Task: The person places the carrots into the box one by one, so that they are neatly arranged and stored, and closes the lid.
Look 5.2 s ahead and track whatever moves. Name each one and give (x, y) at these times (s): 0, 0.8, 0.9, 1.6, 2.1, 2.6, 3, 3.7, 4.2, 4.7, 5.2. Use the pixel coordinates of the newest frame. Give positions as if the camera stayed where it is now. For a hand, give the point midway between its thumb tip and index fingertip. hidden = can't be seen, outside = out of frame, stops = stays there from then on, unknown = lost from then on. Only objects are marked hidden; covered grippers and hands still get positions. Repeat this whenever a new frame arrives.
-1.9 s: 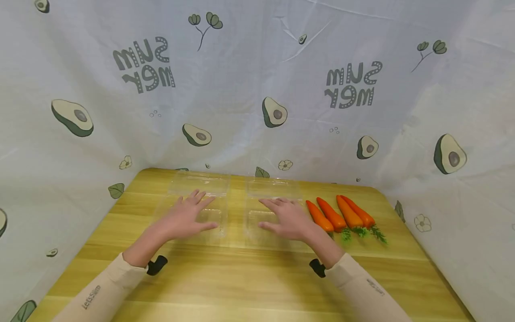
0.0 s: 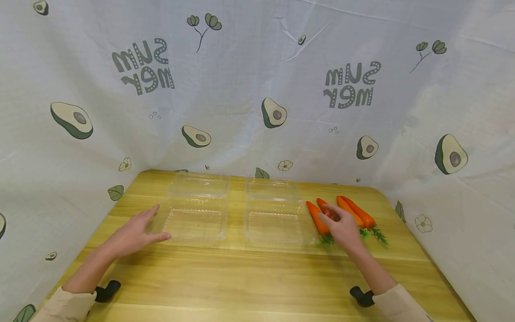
orange toy carrot: (317, 218) (317, 218) (317, 218) (317, 218) (316, 217) (317, 218) (317, 216) (316, 202) (307, 193) (288, 186) (271, 184)
right hand: (330, 212) (337, 222) (337, 223) (338, 227) (336, 230) (338, 230) (338, 228) (337, 213) (329, 201) (311, 193) (294, 192)

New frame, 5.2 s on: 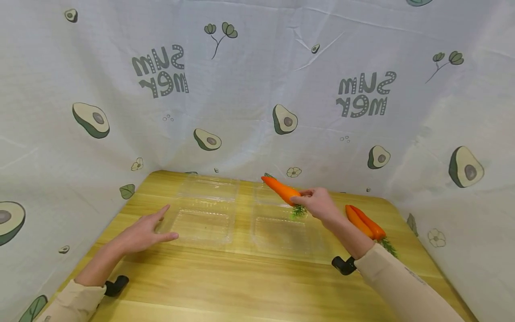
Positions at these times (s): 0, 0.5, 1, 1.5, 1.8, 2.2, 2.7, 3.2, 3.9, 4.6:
orange toy carrot: (282, 191) (265, 191) (246, 193) (229, 198) (218, 202) (211, 206) (207, 210) (205, 213) stops
right hand: (303, 199) (287, 197) (267, 198) (250, 201) (239, 204) (230, 209) (225, 213) (228, 219) (230, 215) (231, 215)

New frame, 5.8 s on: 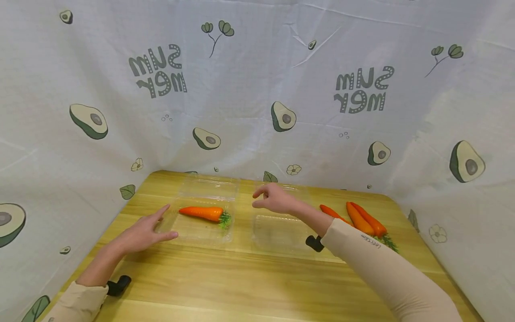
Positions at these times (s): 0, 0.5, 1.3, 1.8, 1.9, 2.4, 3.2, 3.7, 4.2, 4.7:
orange toy carrot: (335, 216) (335, 216) (335, 216) (335, 216) (335, 216) (335, 216) (335, 216) (338, 222) (335, 225) (336, 226)
right hand: (261, 203) (288, 205) (323, 210) (337, 213) (340, 214) (349, 218) (358, 225) (362, 228) (362, 233) (362, 236)

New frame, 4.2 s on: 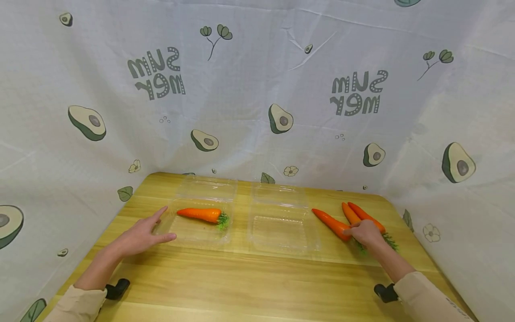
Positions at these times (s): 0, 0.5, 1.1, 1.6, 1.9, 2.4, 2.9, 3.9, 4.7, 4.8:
orange toy carrot: (332, 224) (332, 224) (332, 224) (331, 219) (330, 215) (325, 211) (318, 205) (273, 196) (231, 200) (226, 202)
right hand: (358, 233) (358, 235) (355, 237) (354, 232) (353, 226) (349, 222) (341, 215) (295, 204) (253, 204) (249, 205)

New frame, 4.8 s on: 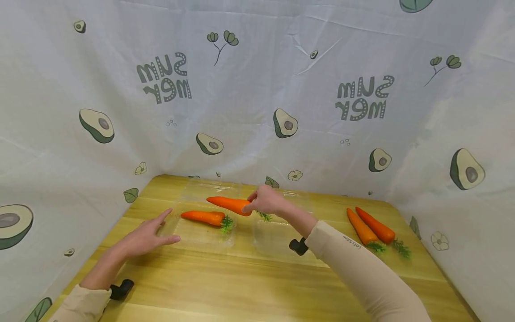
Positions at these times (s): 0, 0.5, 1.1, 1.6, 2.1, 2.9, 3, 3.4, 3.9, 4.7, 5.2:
orange toy carrot: (230, 205) (212, 209) (198, 225) (198, 230) stops
left hand: (183, 224) (184, 224) (184, 224) (184, 224) (184, 218) (184, 195) (185, 193) (190, 195) (191, 195) (188, 188) (185, 179)
right hand: (253, 209) (233, 214) (224, 229) (223, 233) (228, 211) (246, 199) (246, 200) (244, 202) (245, 203) (248, 197) (248, 193)

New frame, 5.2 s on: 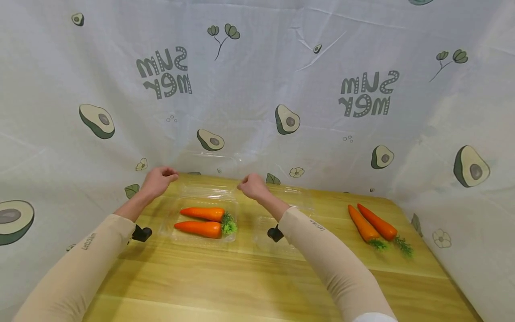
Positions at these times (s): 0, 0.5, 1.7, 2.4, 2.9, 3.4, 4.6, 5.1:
left hand: (186, 176) (182, 175) (175, 192) (172, 209) (173, 213) (172, 230) stops
right hand: (249, 190) (246, 188) (243, 230) (245, 226) (244, 228) (251, 228) (242, 238) (240, 238)

